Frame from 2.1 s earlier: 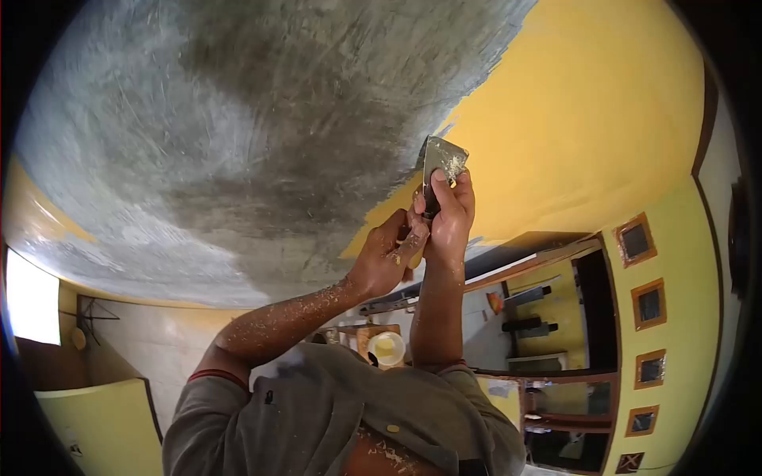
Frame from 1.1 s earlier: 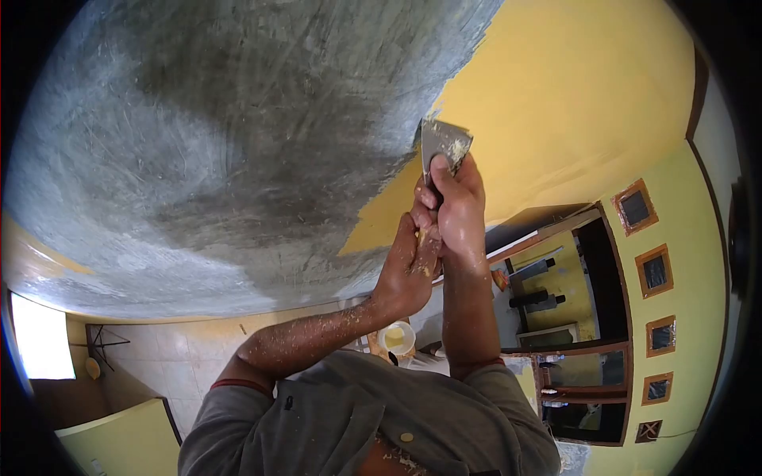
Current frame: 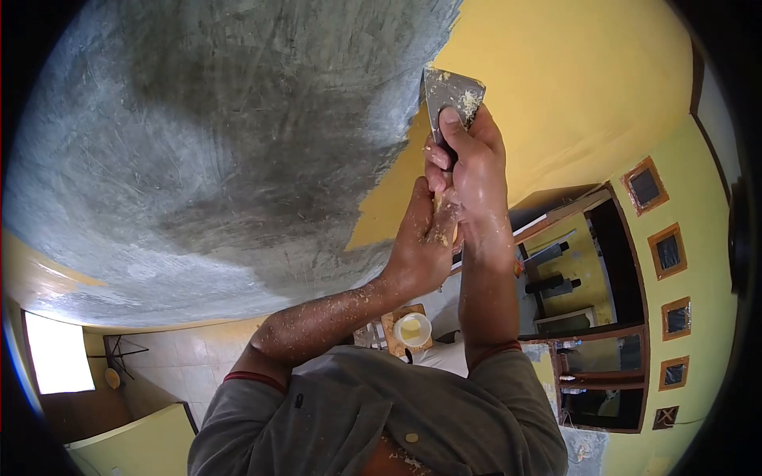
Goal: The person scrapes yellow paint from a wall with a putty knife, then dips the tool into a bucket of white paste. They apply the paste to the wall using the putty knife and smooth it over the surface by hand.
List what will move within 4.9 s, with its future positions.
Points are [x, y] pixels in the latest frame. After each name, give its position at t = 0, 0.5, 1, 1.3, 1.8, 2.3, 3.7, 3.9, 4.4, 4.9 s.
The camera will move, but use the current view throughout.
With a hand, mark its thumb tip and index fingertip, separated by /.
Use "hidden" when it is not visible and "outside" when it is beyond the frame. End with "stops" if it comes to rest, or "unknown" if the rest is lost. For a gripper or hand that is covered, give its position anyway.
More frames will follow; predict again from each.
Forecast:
metal putty knife with wooden handle: [451, 121] [438, 147] [457, 116] [468, 101] [470, 89] [476, 78] outside outside outside outside
left hand: [449, 208]/[441, 181] [447, 212]/[442, 183] [458, 202]/[447, 176] [469, 180]/[469, 181] [476, 166]/[472, 160] [496, 153]/[487, 162] [573, 65]/[551, 82] [577, 92]/[554, 107] [606, 32]/[584, 43] [606, 33]/[589, 47]
right hand: [447, 102]/[440, 104] [434, 128]/[437, 126] [454, 99]/[450, 96] [461, 94]/[454, 97] [465, 74]/[460, 78] [475, 53]/[466, 64] outside outside/[490, 8] outside outside

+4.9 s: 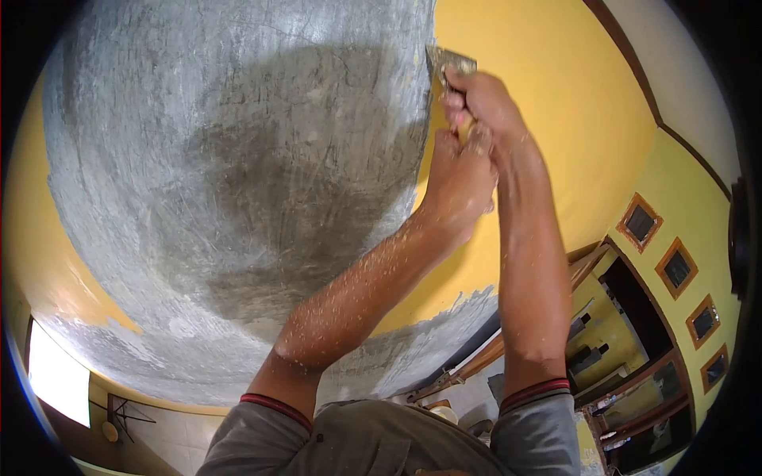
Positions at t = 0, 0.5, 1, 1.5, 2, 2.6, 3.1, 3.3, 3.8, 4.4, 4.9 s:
metal putty knife with wooden handle: [452, 76] [461, 28] outside [461, 5] outside outside outside outside outside outside outside
left hand: [488, 121]/[483, 134] [493, 74]/[487, 91] [506, 27]/[509, 37] [507, 52]/[508, 56] outside outside outside outside outside outside outside
right hand: [443, 63]/[447, 81] [459, 28]/[457, 37] outside [459, 6]/[459, 12] outside outside outside outside outside outside outside

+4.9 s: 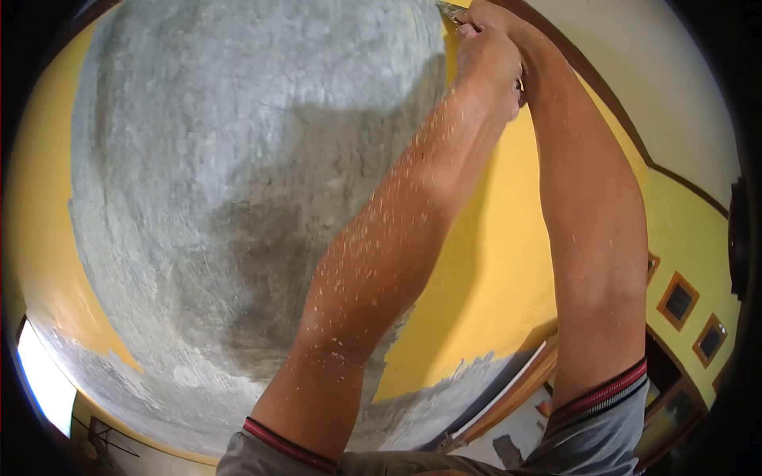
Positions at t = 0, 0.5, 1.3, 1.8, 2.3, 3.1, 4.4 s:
metal putty knife with wooden handle: [456, 15] outside outside [449, 4] [457, 63] [416, 316] [459, 144]
left hand: [495, 18]/[494, 18] [497, 1]/[507, 6] [484, 15]/[476, 12] [476, 16]/[457, 12] [480, 94]/[483, 106] [391, 338]/[414, 344] [258, 297]/[226, 280]
right hand: [455, 7]/[458, 18] outside/[461, 5] outside/[450, 11] [445, 4]/[447, 20] [448, 56]/[448, 82] [397, 347]/[422, 319] [465, 174]/[465, 147]

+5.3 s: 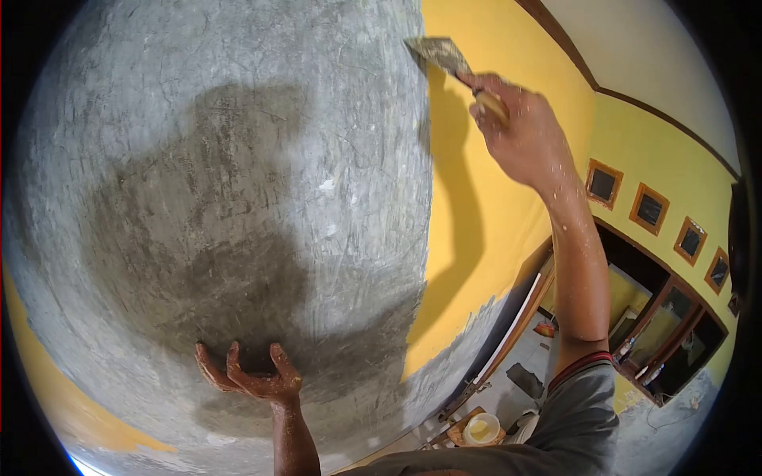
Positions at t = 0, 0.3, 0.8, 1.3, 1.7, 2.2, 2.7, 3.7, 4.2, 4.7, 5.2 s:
metal putty knife with wooden handle: [460, 73] [466, 81] [440, 138] [420, 44] [421, 17] [416, 86] [410, 229] [430, 198] [455, 138] [459, 152] [460, 147]
right hand: [480, 114]/[469, 84] [487, 114]/[474, 87] [463, 177]/[443, 144] [439, 58]/[428, 36] [438, 42]/[429, 22] [444, 128]/[428, 96] [424, 271]/[416, 234] [438, 237]/[436, 202] [473, 179]/[461, 150] [482, 187]/[471, 162] [479, 183]/[469, 159]

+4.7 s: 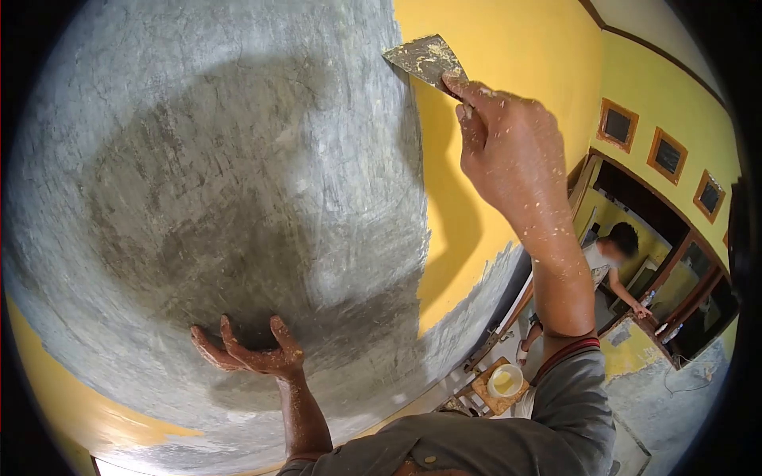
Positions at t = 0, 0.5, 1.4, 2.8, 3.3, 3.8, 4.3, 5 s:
metal putty knife with wooden handle: [443, 76] [443, 71] [416, 172] outside outside outside outside outside
left hand: [272, 318]/[223, 317] [272, 319]/[224, 318] [271, 320]/[221, 321] [295, 332]/[219, 313] stops
right hand: [477, 115]/[459, 87] [473, 111]/[457, 83] [433, 213]/[421, 163] outside [455, 5]/outside outside [474, 2]/outside outside

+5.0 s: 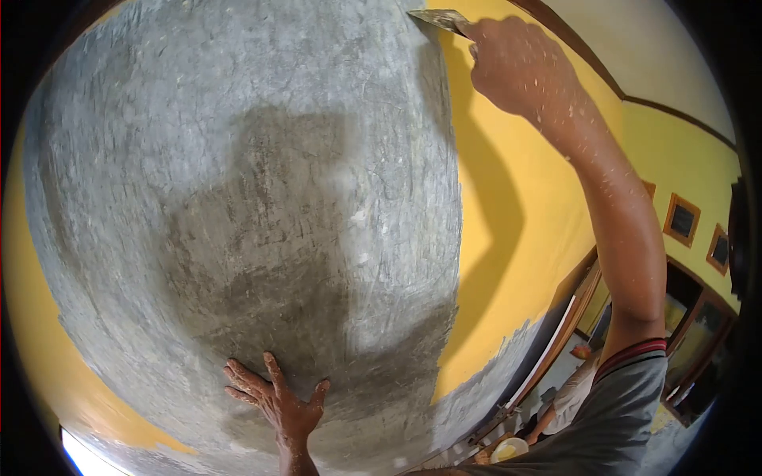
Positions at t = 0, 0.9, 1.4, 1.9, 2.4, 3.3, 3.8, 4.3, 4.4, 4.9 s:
metal putty knife with wooden handle: [455, 24] [449, 2] outside [425, 27] [437, 185] [431, 343] [435, 410] [404, 368] [410, 400] [444, 312]
right hand: [484, 46]/[472, 36] [487, 37]/[490, 29] [465, 27]/[459, 18] [460, 54]/[460, 51] [458, 35]/[466, 33] [439, 364]/[439, 341] [434, 412]/[441, 420] [410, 383]/[409, 396] [413, 411]/[418, 421] [453, 333]/[460, 304]

